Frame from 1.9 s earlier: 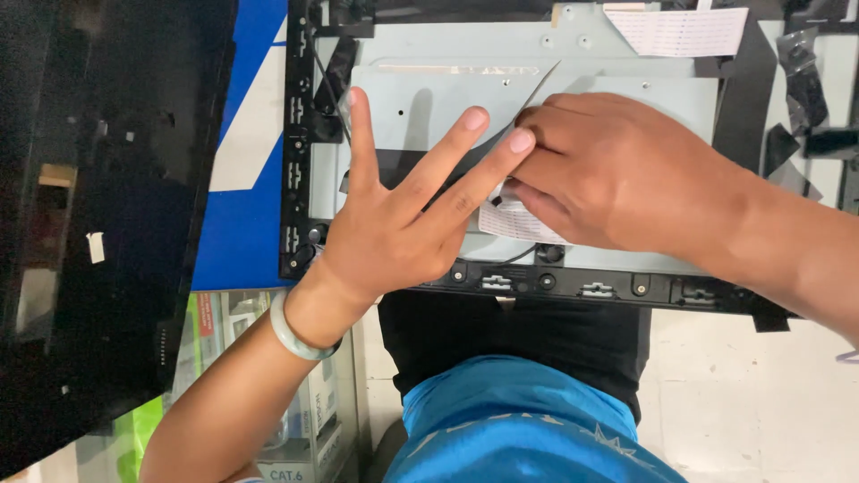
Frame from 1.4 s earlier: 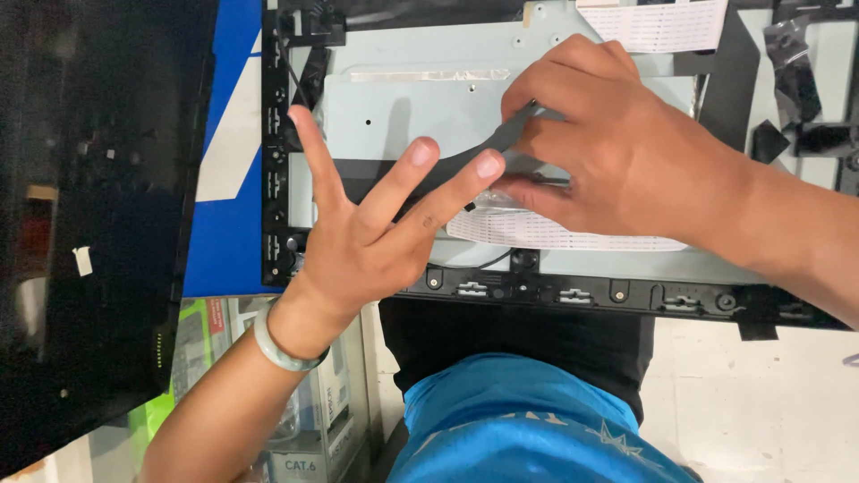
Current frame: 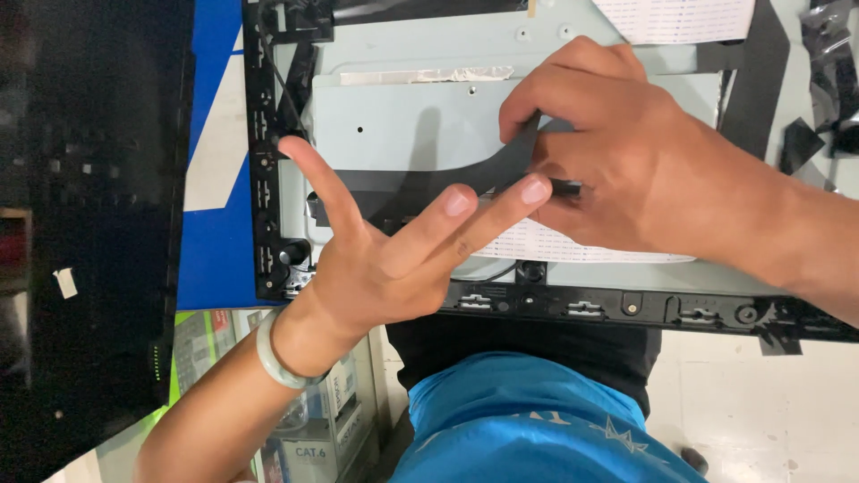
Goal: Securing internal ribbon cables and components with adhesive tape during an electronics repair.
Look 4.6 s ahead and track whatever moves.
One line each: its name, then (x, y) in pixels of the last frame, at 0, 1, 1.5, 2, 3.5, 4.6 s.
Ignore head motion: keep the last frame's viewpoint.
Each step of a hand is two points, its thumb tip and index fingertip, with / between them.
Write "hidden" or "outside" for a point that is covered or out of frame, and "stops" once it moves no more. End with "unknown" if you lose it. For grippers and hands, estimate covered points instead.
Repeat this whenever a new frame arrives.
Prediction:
black foil-backed tape strip: (450, 181) (448, 185) (428, 192) (417, 158) (381, 157) (419, 183)
white flat ribbon cable: (570, 250) (583, 247) (499, 243) (458, 250) (513, 264) (568, 261)
left hand: (427, 206)/(533, 176) (422, 210)/(523, 216) (395, 215)/(443, 176) (379, 185)/(395, 175) (363, 175)/(373, 178) (391, 198)/(389, 204)
right hand: (506, 176)/(549, 187) (501, 188)/(546, 182) (515, 211)/(575, 219) (460, 198)/(456, 206) (429, 238)/(416, 267) (447, 246)/(437, 248)

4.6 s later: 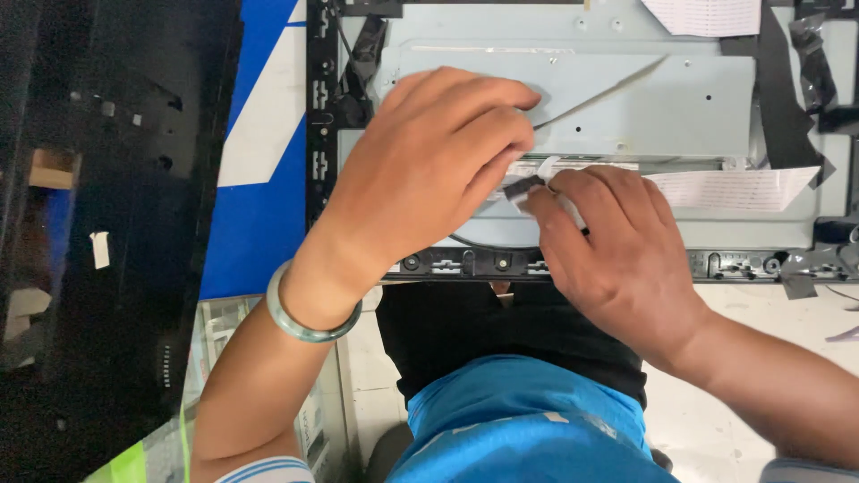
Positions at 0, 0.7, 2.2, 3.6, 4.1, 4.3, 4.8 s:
black foil-backed tape strip: (550, 121) (542, 121) (536, 91) (536, 91) (539, 92) (539, 94) (531, 88)
white flat ribbon cable: (685, 189) (708, 208) (665, 175) (644, 173) stops
left hand: (513, 140)/(518, 142) (520, 145)/(520, 73) (529, 118)/(498, 79) (533, 115)/(535, 39) (531, 116)/(526, 46) (531, 119)/(524, 52) (526, 108)/(516, 49)
right hand: (549, 194)/(538, 197) (578, 255)/(568, 210) (556, 155)/(529, 173) (538, 150)/(541, 205) (535, 157)/(548, 206) (534, 156)/(543, 195) (528, 163)/(521, 159)

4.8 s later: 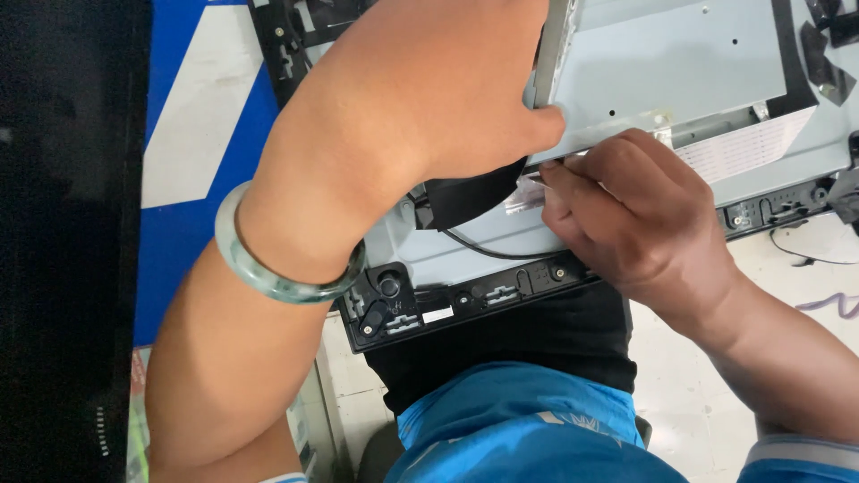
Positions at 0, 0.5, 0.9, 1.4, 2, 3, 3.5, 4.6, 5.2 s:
black foil-backed tape strip: (542, 89) (538, 91) (538, 92) (532, 94) (535, 94) (538, 98) (542, 95) (526, 82) (520, 93)
white flat ribbon cable: (711, 158) (713, 156) (712, 160) (707, 158) (707, 160) (691, 159) (707, 153) (637, 170) (610, 187)
left hand: (540, 112)/(517, 50) (540, 109)/(513, 51) (537, 112)/(477, 97) (533, 120)/(459, 117) (534, 119)/(458, 118) (536, 119)/(472, 113) (539, 118)/(468, 113) (532, 181)/(565, 109) (506, 179)/(562, 124)
right hand: (558, 171)/(552, 170) (546, 184)/(565, 167) (543, 178)/(558, 169) (592, 155)/(561, 165) (564, 167)/(574, 172) (566, 162)/(559, 196) (538, 216)/(555, 182) (589, 154)/(613, 133) (573, 159)/(586, 123)

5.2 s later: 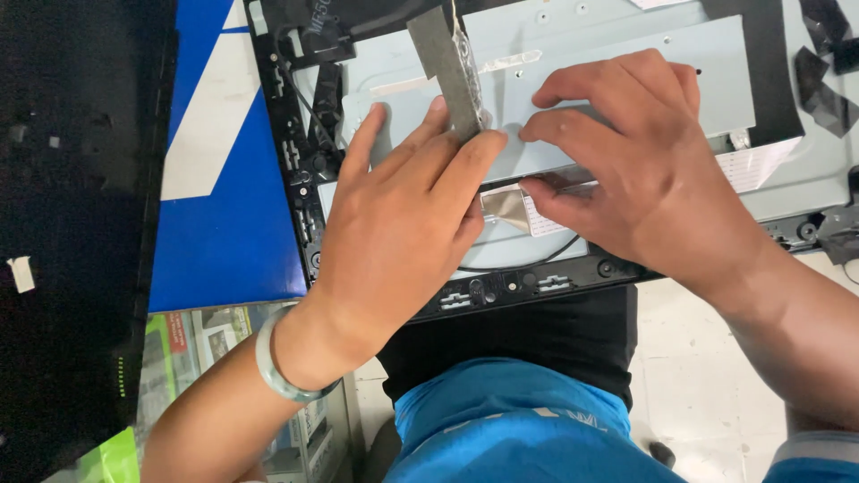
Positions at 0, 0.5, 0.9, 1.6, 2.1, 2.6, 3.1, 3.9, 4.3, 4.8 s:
black foil-backed tape strip: (463, 114) (451, 114) (447, 114) (447, 115) (483, 109) (503, 121) (533, 168) (524, 166) (517, 140) (510, 153)
white flat ribbon cable: (570, 204) (550, 216) (547, 222) (543, 224) (654, 188) (603, 201) (745, 176) (710, 175) (680, 180) (719, 183)
left hand: (458, 192)/(495, 146) (456, 192)/(487, 141) (457, 186)/(485, 137) (453, 179)/(485, 134) (491, 193)/(513, 139) (509, 200)/(526, 149) (532, 193)/(515, 212) (512, 236)/(519, 187) (498, 205)/(522, 151) (477, 190)/(514, 173)
right hand: (527, 176)/(531, 144) (517, 165)/(535, 140) (526, 160)/(534, 140) (529, 160)/(539, 143) (775, 169)/(797, 111) (653, 209)/(629, 181) (581, 226)/(574, 200) (539, 179)/(563, 216) (540, 181)/(544, 214) (560, 207)/(551, 196)

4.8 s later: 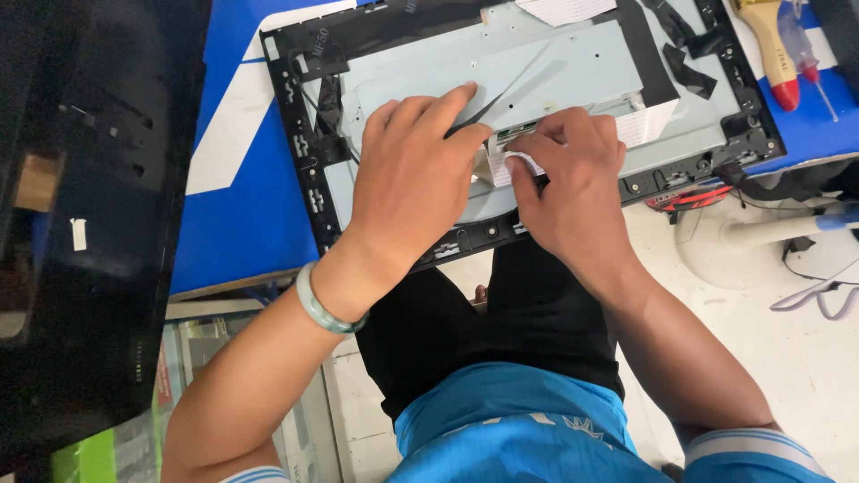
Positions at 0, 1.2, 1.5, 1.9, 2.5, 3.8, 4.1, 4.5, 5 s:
black foil-backed tape strip: (475, 117) (490, 130) (487, 131) (485, 132) (482, 112) (499, 124) (485, 130) (492, 126) (516, 98)
white flat ribbon cable: (631, 129) (643, 121) (632, 124) (632, 125) (631, 126) (630, 125) (632, 128) (649, 116) (558, 146)
left hand: (454, 150)/(480, 134) (445, 172)/(491, 165) (432, 174)/(485, 178) (449, 165)/(491, 163) (476, 129)/(462, 150) (478, 153)/(483, 165) (486, 173)/(480, 184) (515, 171)/(510, 164) (467, 137)/(496, 116)
right hand: (519, 160)/(512, 151) (528, 146)/(517, 144) (536, 158)/(504, 144) (535, 149)/(499, 135) (539, 157)/(508, 140) (536, 167)/(512, 151) (526, 171)/(505, 149) (533, 159)/(532, 162) (561, 117)/(548, 101)

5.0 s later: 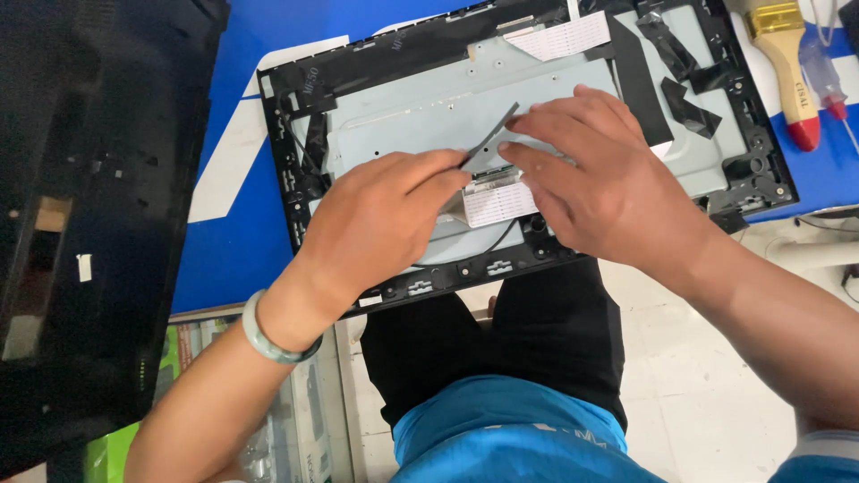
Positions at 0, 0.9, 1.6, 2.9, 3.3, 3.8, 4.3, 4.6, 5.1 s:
black foil-backed tape strip: (476, 150) (442, 119) (379, 115) (396, 107) stops
white flat ribbon cable: (517, 200) (517, 200) (623, 168) (591, 169) (588, 164) (590, 166) (592, 166) (584, 168) (585, 168)
left hand: (432, 186)/(459, 167) (461, 205)/(476, 153) (445, 180)/(444, 129) (458, 196)/(463, 178) (476, 200)/(461, 210) (474, 187)/(456, 211) (458, 174)/(450, 182) (454, 175)/(450, 176) (451, 170)/(454, 169)
right hand: (522, 171)/(506, 156) (459, 106)/(427, 69) (489, 166)/(481, 184) (489, 190)/(503, 182) (489, 191)/(512, 180) (481, 191)/(489, 187) (489, 180)/(488, 178) (481, 185)/(485, 181) (480, 181)/(481, 186)

